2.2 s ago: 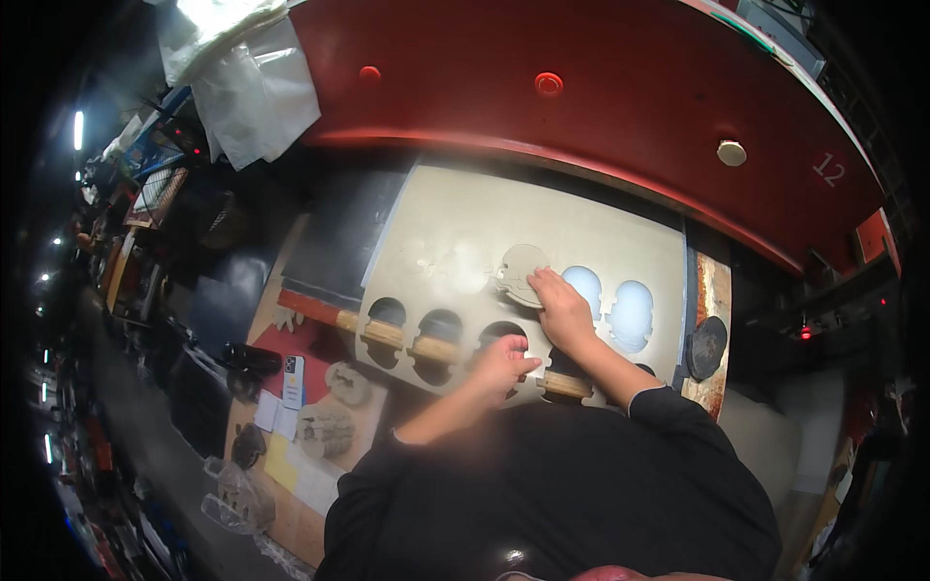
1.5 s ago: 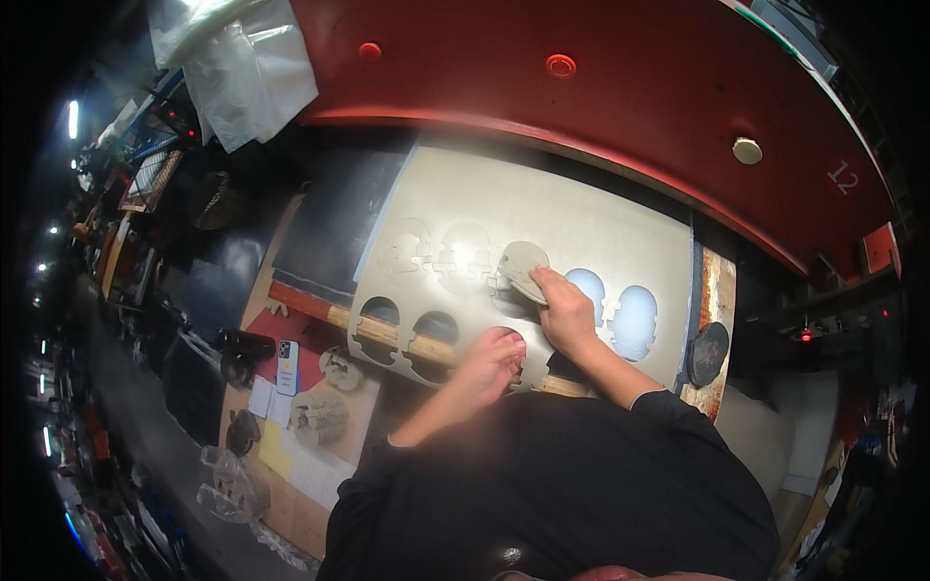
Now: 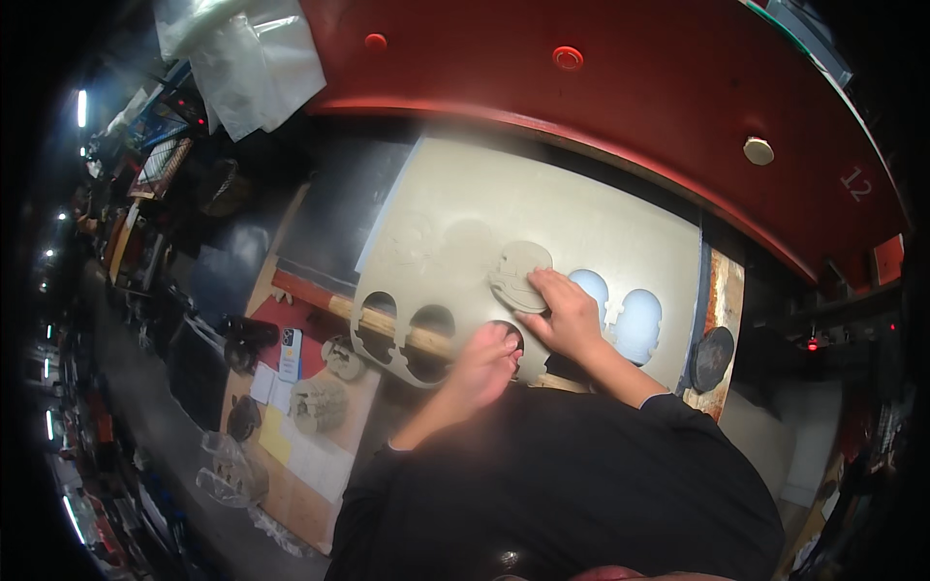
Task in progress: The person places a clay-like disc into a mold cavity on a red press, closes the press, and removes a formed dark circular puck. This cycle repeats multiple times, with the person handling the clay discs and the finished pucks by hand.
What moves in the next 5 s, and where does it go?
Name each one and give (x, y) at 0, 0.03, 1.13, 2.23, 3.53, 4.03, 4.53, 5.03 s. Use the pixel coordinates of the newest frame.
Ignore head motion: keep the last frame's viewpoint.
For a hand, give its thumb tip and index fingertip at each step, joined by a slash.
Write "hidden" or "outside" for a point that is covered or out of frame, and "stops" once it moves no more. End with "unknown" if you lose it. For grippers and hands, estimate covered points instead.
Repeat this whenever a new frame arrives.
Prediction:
stack of beige cut-out pieces: (519, 275) (519, 275) (545, 188) (452, 183) (548, 240) (567, 252) (557, 246) (553, 243)
left hand: (514, 344)/(505, 330) (513, 344)/(505, 330) (442, 309)/(449, 297) (406, 303)/(402, 289) (504, 244)/(485, 204) (532, 252)/(531, 234) (535, 257)/(526, 220) (539, 253)/(521, 220)
right hand: (530, 310)/(535, 277) (527, 311)/(535, 277) (562, 210)/(562, 187) (466, 198)/(463, 182) (585, 247)/(575, 235) (578, 268)/(596, 233) (555, 268)/(590, 225) (563, 259)/(578, 222)

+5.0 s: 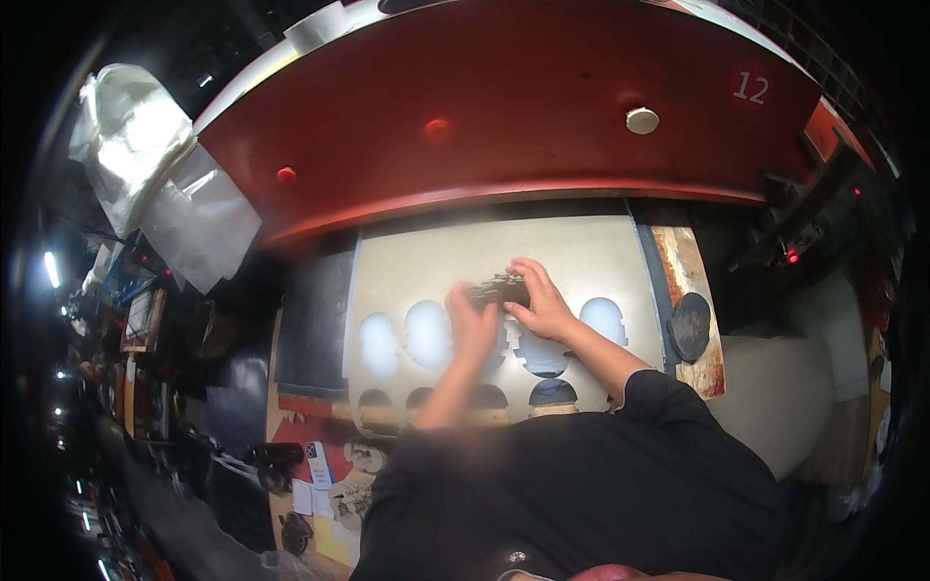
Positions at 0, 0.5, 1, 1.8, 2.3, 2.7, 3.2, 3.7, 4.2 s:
stack of beige cut-out pieces: (498, 292) (503, 308) (508, 332) (498, 346) (486, 339) (498, 338) (507, 335) (510, 359) (491, 335)
left hand: (492, 305)/(465, 283) (483, 315)/(498, 300) (501, 340)/(501, 323) (499, 339)/(495, 328) (500, 331)/(502, 326) (502, 324)/(506, 313) (499, 320)/(502, 310) (514, 349)/(504, 340) (523, 336)/(514, 336)
right hand: (512, 303)/(511, 266) (526, 325)/(515, 320) (512, 323)/(508, 319) (511, 335)/(526, 334) (518, 337)/(532, 331) (518, 321)/(527, 318) (520, 314)/(509, 329) (530, 325)/(520, 333) (530, 329)/(528, 336)

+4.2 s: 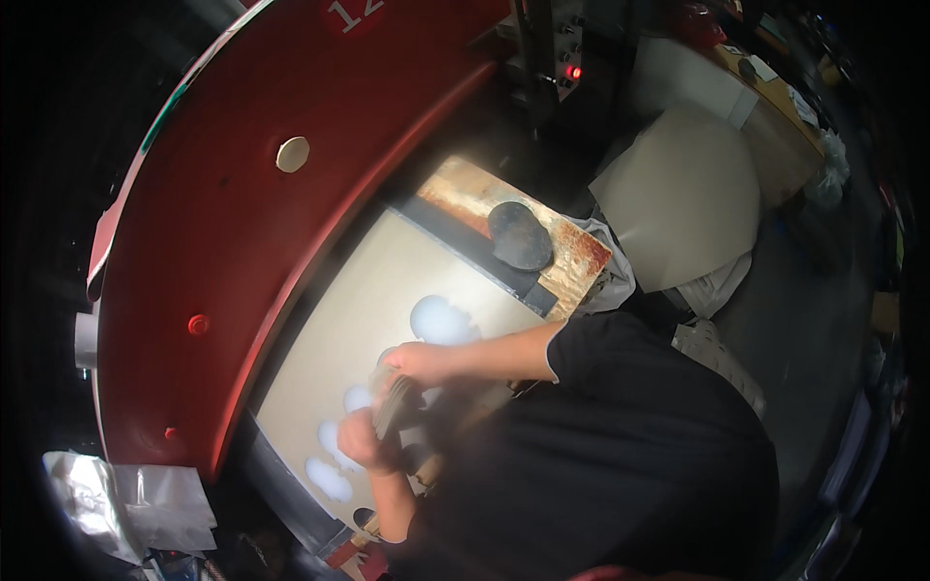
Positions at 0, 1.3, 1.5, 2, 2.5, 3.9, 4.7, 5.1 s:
stack of beige cut-out pieces: (391, 398) (407, 391) (403, 393) (395, 408) (414, 470) (458, 573) hidden hidden
beige sheet with oval holes: (385, 349) (385, 349) (385, 349) (385, 349) (385, 349) (385, 349) (390, 354) (397, 374)
left hand: (382, 402)/(374, 410) (371, 408)/(373, 402) (366, 413)/(367, 406) (379, 444)/(363, 445) (401, 520)/(391, 518) (484, 579)/outside (365, 505)/(341, 503) (386, 523)/(371, 518)
right hand: (385, 389)/(390, 393) (584, 162)/(590, 152) (433, 307)/(421, 296) (367, 433)/(356, 425) (388, 506)/(379, 502) (385, 419)/(365, 403) (503, 285)/(523, 247) (532, 307)/(552, 269)

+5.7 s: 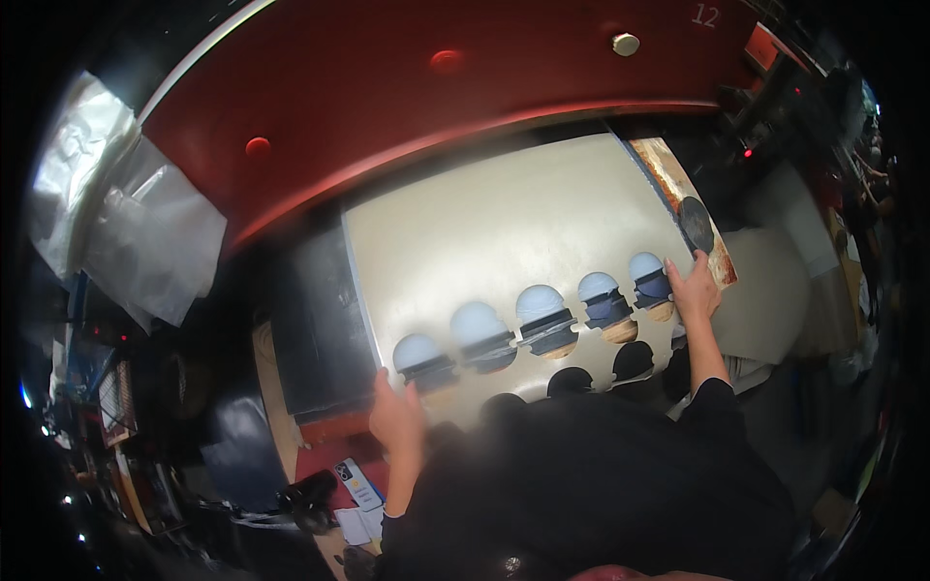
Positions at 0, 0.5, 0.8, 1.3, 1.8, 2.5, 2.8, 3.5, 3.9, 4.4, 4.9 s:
beige sheet with oval holes: (523, 283) (525, 281) (514, 280) (507, 271) (507, 271) (510, 267) (500, 239) (478, 163) (476, 167) (483, 187) (508, 253)
dark oval cutting die: (696, 227) (690, 218) (696, 204) (460, 245) (394, 272) (400, 272) (400, 272) (400, 272) (400, 272) (400, 272) (384, 248)
sliding press table with dark cutting board: (317, 327) (317, 327) (317, 327) (317, 327) (317, 327) (314, 314) (310, 283) (302, 244) (303, 252) (309, 258) (316, 300)
left hand: (411, 385)/(379, 371) (412, 384)/(383, 372) (415, 370)/(381, 352) (423, 354)/(394, 332) (425, 353)/(395, 332) (424, 369)/(391, 361) (405, 334)/(377, 328) (378, 238)/(356, 235) (379, 240)/(359, 239) (387, 265)/(362, 261) (412, 363)/(384, 345)
right hand: (670, 262)/(698, 251) (679, 228)/(705, 202) (684, 212)/(702, 182) (458, 271)/(451, 223) (399, 305)/(383, 266) (565, 335)/(570, 304) (546, 298)/(550, 266) (615, 55)/(616, 71) (519, 145)/(526, 150) (456, 204)/(464, 201) (376, 285)/(361, 245)

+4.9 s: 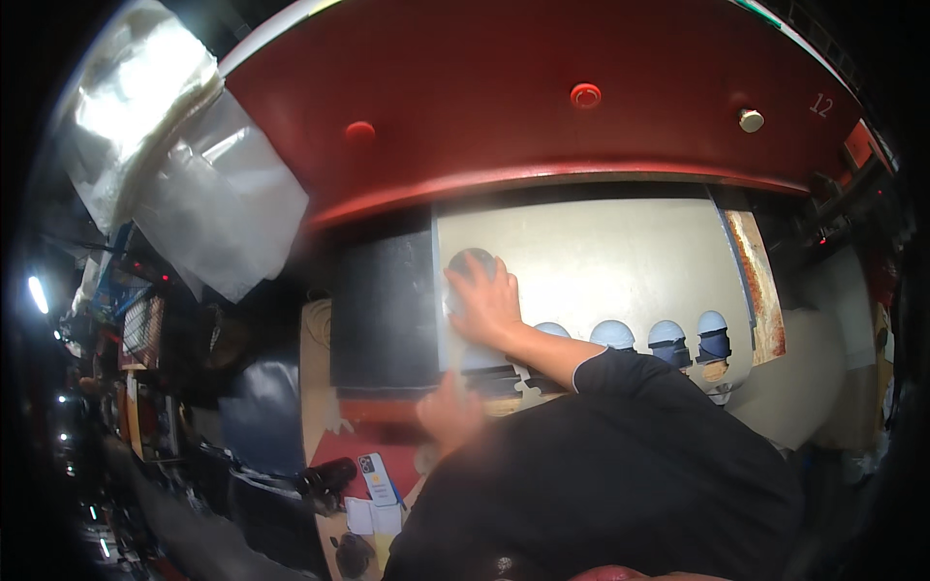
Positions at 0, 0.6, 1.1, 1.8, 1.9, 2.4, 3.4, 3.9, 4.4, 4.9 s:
beige sheet with oval holes: (596, 312) (596, 312) (596, 312) (596, 312) (596, 312) (596, 312) (593, 307) (586, 255) (583, 257) (585, 281)
dark oval cutting die: (472, 279) (537, 276) (541, 280) (538, 283) (538, 283) (538, 283) (538, 283) hidden hidden hidden
sliding press table with dark cutting board: (385, 308) (383, 316) (383, 316) (383, 316) (383, 316) (383, 316) (375, 309) (363, 296) (371, 306) (373, 316)
left hand: (471, 394)/(448, 371) (477, 395)/(451, 375) (475, 391)/(451, 372) (471, 384)/(448, 365) (472, 384)/(449, 364) (475, 379)/(450, 362) (466, 355)/(444, 346) (449, 295)/(425, 283) (454, 295)/(429, 285) (453, 316)/(429, 312)
right hand: (454, 312)/(448, 269) (530, 301)/(528, 256) (552, 243)/(559, 226) (576, 230)/(570, 231) (577, 227)/(570, 229) (578, 219)/(573, 225) (612, 338)/(624, 325) (763, 170)/(764, 170) (658, 258)/(660, 256) (612, 272)/(617, 266)

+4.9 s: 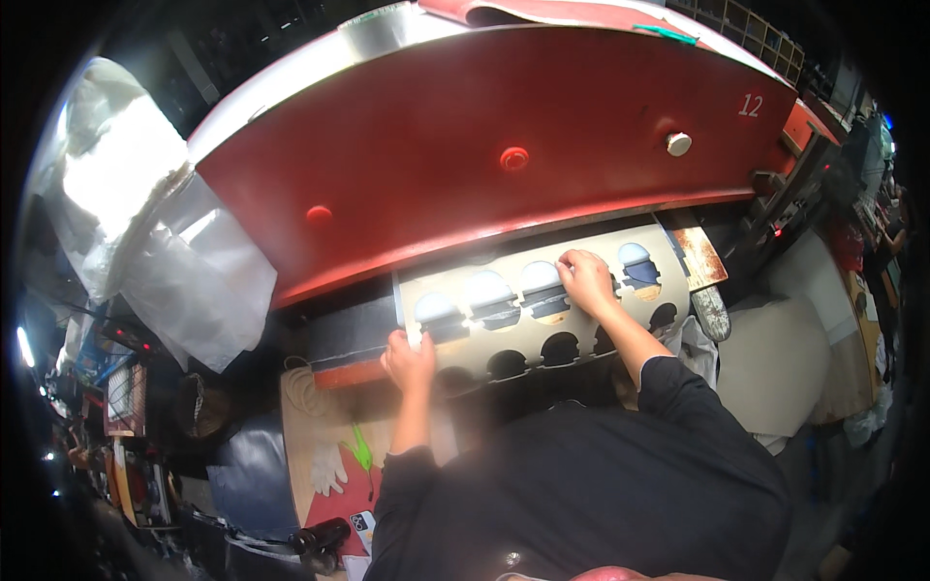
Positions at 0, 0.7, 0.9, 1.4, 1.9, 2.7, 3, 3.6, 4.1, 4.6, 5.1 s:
beige sheet with oval holes: (535, 276) (549, 347) (549, 347) (549, 347) (549, 347) (526, 249) (526, 256) (529, 270) (549, 352) stops
dark oval cutting die: hidden (493, 314) (539, 292) (543, 304) (546, 299) hidden hidden hidden (543, 301) (617, 303) (600, 311)
sliding press table with dark cutting board: (352, 325) (353, 377) (353, 377) (353, 377) (353, 377) (353, 377) (356, 317) (358, 317) (351, 376) (358, 394) (358, 394)
left hand: (425, 336)/(403, 334) (443, 445)/(421, 441) (442, 443)/(423, 440) (442, 437)/(423, 435) (436, 427)/(418, 425) (414, 307)/(396, 310) (413, 310)/(395, 313) (414, 329)/(397, 338) (430, 439)/(414, 446) (439, 458)/(425, 465) (439, 456)/(424, 463)
right hand: (558, 267)/(563, 263) (483, 336)/(491, 290) (531, 318)/(542, 271) (536, 330)/(540, 289) (577, 333)/(590, 297) (664, 158)/(669, 165) (628, 236)/(633, 240) (573, 271)/(578, 263) (522, 332)/(527, 284) (605, 329)/(619, 282) (590, 337)/(599, 290)

